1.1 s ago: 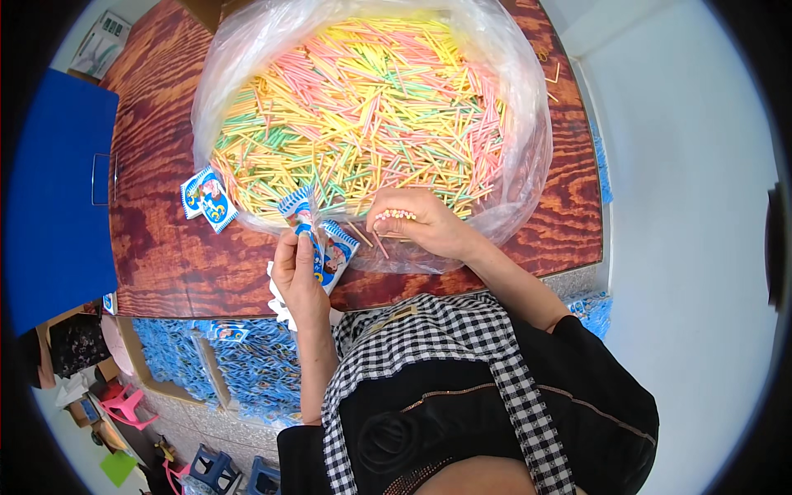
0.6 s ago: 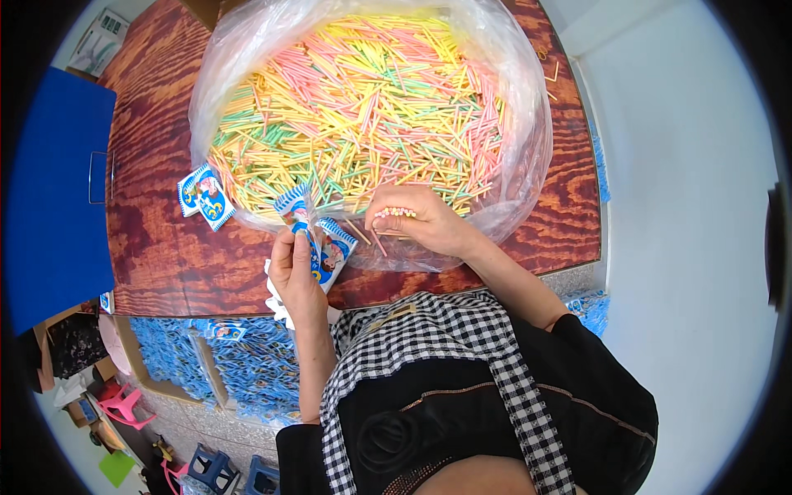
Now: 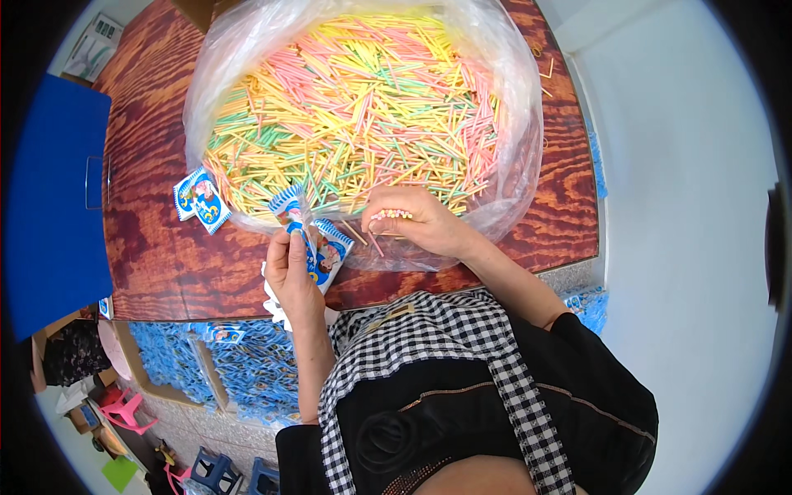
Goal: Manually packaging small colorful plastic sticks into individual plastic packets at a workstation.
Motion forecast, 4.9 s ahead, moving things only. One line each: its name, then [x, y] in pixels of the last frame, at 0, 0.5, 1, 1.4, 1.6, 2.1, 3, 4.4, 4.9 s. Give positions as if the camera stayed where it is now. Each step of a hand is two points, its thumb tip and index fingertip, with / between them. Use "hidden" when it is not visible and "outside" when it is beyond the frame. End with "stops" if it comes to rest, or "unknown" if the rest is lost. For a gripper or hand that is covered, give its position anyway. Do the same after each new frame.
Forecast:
blue and white plastic packet: [295, 218] [285, 213] [287, 226] [291, 224] [297, 221] [313, 230] [311, 232] [365, 231] [353, 238]
bunch of colorful plastic sticks: [391, 215] [390, 218] [391, 218] [393, 178] [407, 150] [421, 167] [400, 205] [380, 182] hidden
left hand: [292, 233]/[299, 230] [285, 230]/[290, 226] [287, 245]/[291, 242] [291, 242]/[295, 237] [294, 239]/[299, 235] [305, 243]/[309, 241] [307, 246]/[309, 245] [348, 235]/[350, 231] [339, 231]/[337, 219]
right hand: [369, 228]/[368, 229] [370, 229]/[369, 231] [370, 232]/[369, 233] [376, 189]/[371, 190] [395, 150]/[391, 144] [397, 168]/[383, 177] [374, 217]/[363, 217] [374, 160]/[356, 177] [339, 208]/[321, 202]

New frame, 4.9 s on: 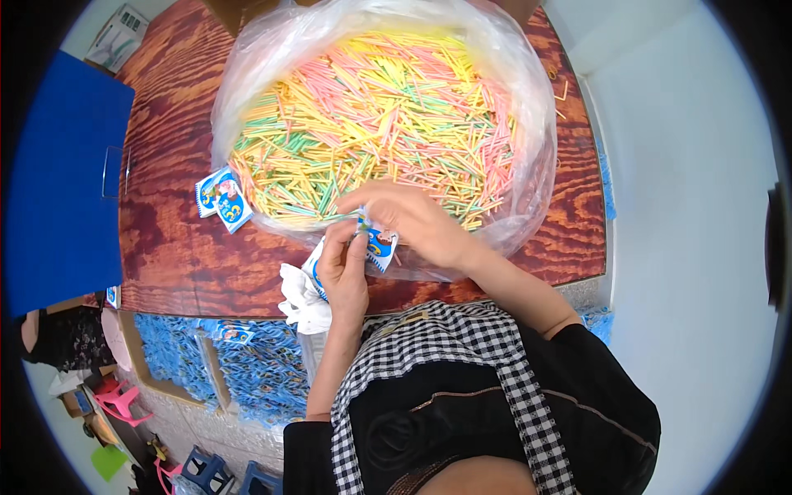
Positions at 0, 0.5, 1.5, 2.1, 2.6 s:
blue and white plastic packet: [376, 244] [348, 252] [236, 202] stops
left hand: [361, 237]/[361, 226] [335, 243]/[335, 234] [216, 195]/[218, 189] [217, 193]/[212, 190] [222, 183]/[218, 181]
right hand: [368, 213]/[349, 207] [356, 239]/[348, 227] [394, 238]/[383, 233] [391, 252]/[382, 246] [371, 270]/[364, 264]

